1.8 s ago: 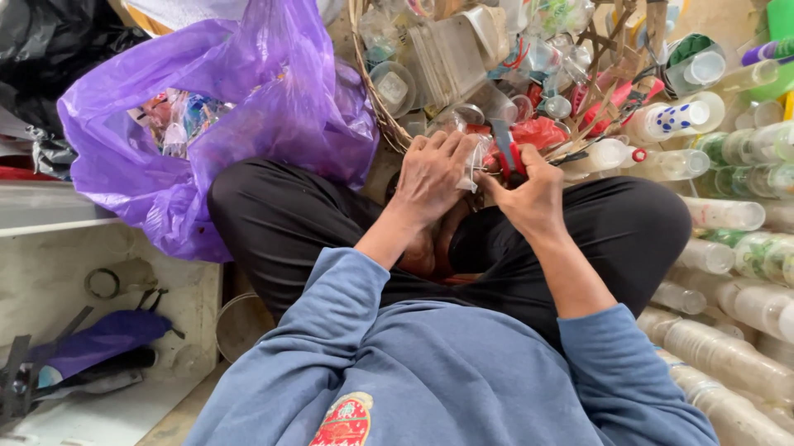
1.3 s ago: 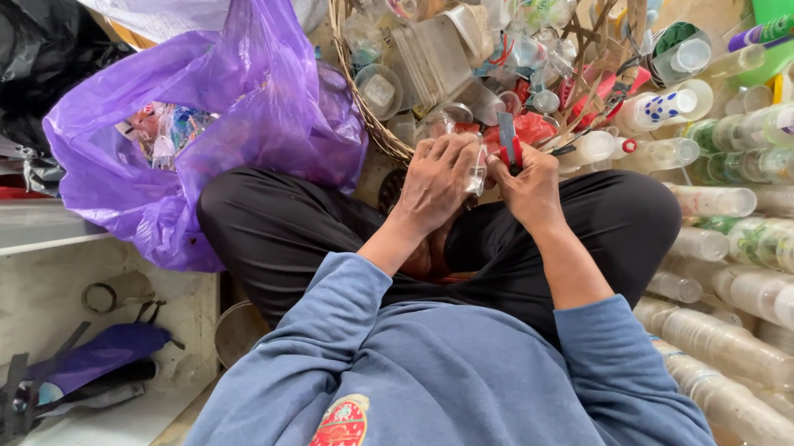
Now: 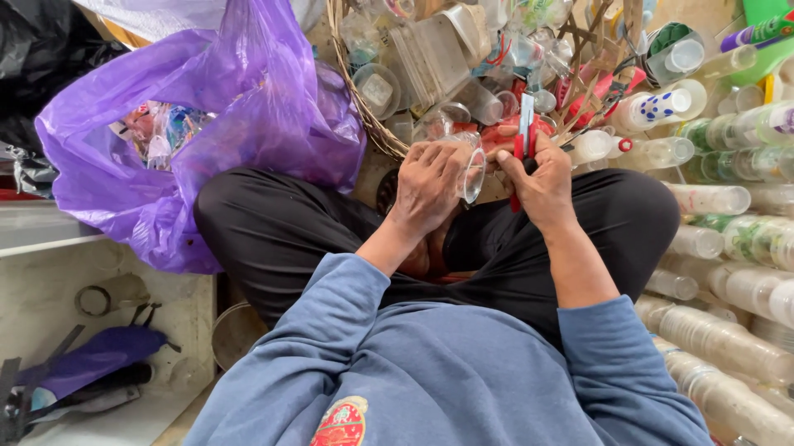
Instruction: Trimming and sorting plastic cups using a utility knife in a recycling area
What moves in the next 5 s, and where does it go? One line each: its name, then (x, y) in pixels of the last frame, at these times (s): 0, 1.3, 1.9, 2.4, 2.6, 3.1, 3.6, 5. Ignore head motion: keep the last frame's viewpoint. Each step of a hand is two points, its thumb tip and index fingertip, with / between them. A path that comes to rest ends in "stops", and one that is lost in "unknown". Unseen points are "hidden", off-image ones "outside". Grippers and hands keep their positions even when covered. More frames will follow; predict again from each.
clear plastic cup: (466, 170) (469, 174) (462, 166) (428, 160) (430, 162) (431, 162) (431, 163) (425, 158)
red utility knife: (524, 149) (512, 152) (526, 142) (491, 180) (476, 180) (472, 179) (474, 180) (504, 160)
left hand: (482, 162)/(472, 147) (478, 159)/(482, 152) (485, 171)/(455, 134) (441, 154)/(433, 117) (451, 162)/(442, 130) (442, 151)/(437, 142) (442, 153)/(441, 136) (443, 153)/(432, 131)
right hand: (500, 154)/(503, 138) (489, 166)/(508, 112) (505, 153)/(523, 120) (483, 187)/(482, 170) (486, 189)/(477, 176) (483, 189)/(468, 181) (487, 186)/(470, 179) (504, 163)/(501, 150)

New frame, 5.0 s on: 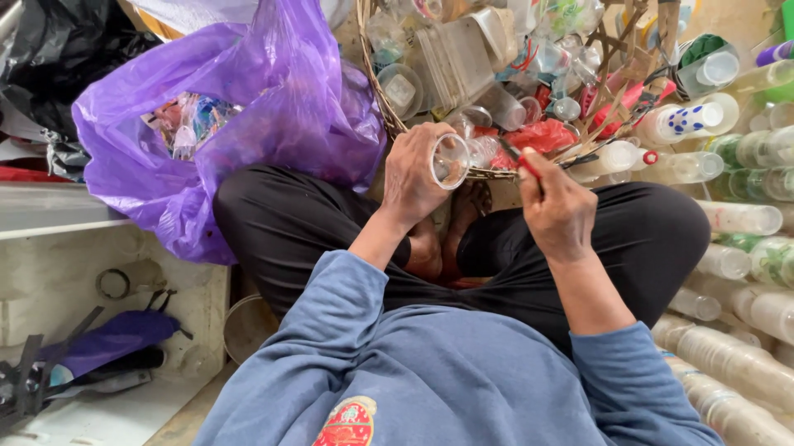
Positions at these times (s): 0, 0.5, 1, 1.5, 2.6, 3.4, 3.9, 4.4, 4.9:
clear plastic cup: (447, 160) (460, 164) (459, 168) (463, 172) (475, 188) (451, 167) (450, 154) (465, 191) (449, 168)
red utility knife: (526, 166) (520, 192) (512, 194) (512, 184) (517, 182) (484, 201) (498, 178) (498, 181) (491, 178)
left hand: (466, 156)/(456, 133) (481, 182)/(467, 138) (470, 175)/(470, 147) (474, 168)/(478, 149) (491, 202)/(473, 160) (469, 158)/(463, 144) (468, 152)/(450, 132) (483, 225)/(475, 163) (475, 172)/(464, 142)
right hand: (526, 169)/(524, 156) (503, 193)/(509, 186) (505, 191)/(511, 188) (505, 182)/(515, 173) (489, 189)/(506, 161) (486, 205)/(480, 193) (502, 182)/(498, 168) (485, 189)/(489, 164) (497, 186)/(486, 172)

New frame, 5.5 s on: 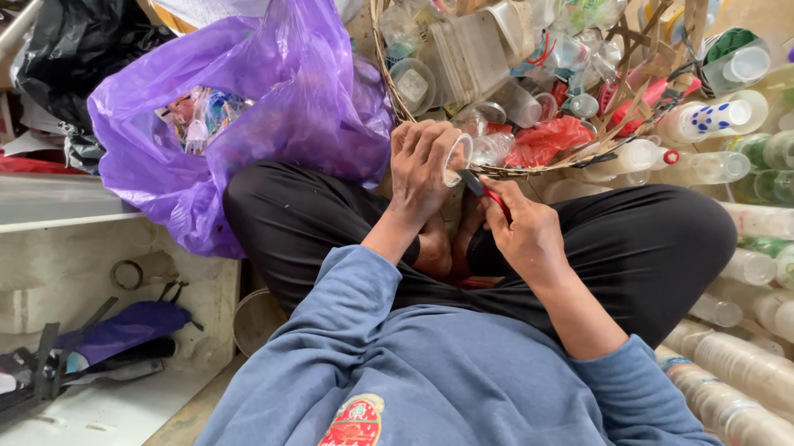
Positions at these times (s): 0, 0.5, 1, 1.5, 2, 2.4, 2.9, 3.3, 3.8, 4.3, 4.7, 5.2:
clear plastic cup: (454, 159) (450, 152) (479, 181) (460, 166) (449, 156) (463, 167) (465, 163) (463, 159) (458, 155) (460, 157) (469, 167) (467, 173)
red utility knife: (490, 198) (478, 204) (525, 173) (495, 181) (480, 199) (532, 173) (515, 187) (501, 189) (496, 200) (488, 204) (521, 200) (544, 203)
left hand: (462, 137)/(463, 129) (459, 134)/(454, 118) (498, 202)/(484, 154) (481, 169)/(475, 133) (462, 142)/(453, 128) (485, 168)/(471, 150) (484, 178)/(460, 139) (488, 162)/(477, 121) (476, 148)/(465, 130) (473, 144)/(467, 131) (489, 175)/(479, 142) (490, 191)/(483, 150)
right hand: (490, 202)/(482, 183) (478, 207)/(473, 188) (504, 181)/(531, 148) (499, 190)/(487, 174) (483, 204)/(474, 189) (530, 177)/(529, 157) (510, 191)/(512, 171) (505, 196)/(493, 183) (496, 205)/(486, 189) (492, 208)/(481, 194) (514, 194)/(510, 183) (530, 199)/(531, 184)

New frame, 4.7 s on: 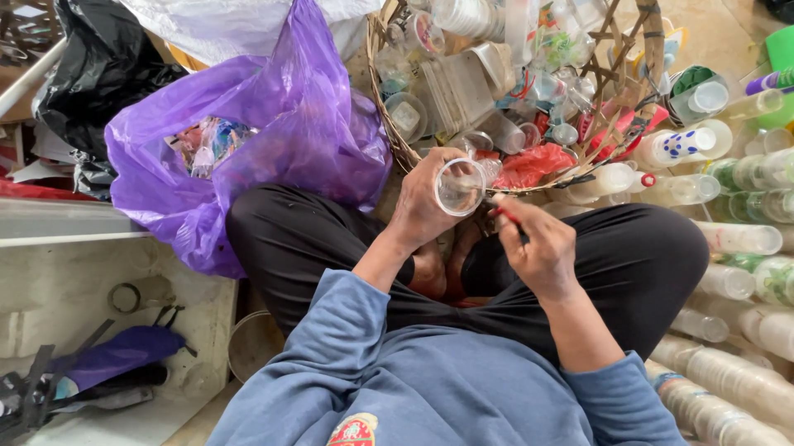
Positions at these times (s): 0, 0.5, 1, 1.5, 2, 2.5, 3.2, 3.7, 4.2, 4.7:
clear plastic cup: (458, 187) (457, 192) (466, 204) (470, 213) (469, 217) (481, 230) (469, 209) (458, 193) (460, 192) (487, 198)
red utility knife: (507, 217) (528, 219) (525, 201) (526, 204) (536, 196) (531, 207) (533, 204) (494, 224) (523, 204) (536, 215)
left hand: (478, 195)/(466, 163) (478, 209)/(470, 171) (479, 222)/(480, 186) (478, 242)/(478, 200) (479, 256)/(484, 177) (484, 270)/(489, 149) (475, 239)/(489, 182) (478, 211)/(463, 168) (486, 203)/(459, 166) (507, 234)/(482, 155)
right hand: (500, 212)/(496, 201) (515, 216)/(515, 202) (531, 205)/(521, 199) (534, 206)/(515, 199) (548, 196)/(532, 188) (494, 218)/(510, 179) (528, 209)/(525, 189) (494, 226)/(492, 210) (524, 207)/(518, 197) (516, 217)/(530, 187)

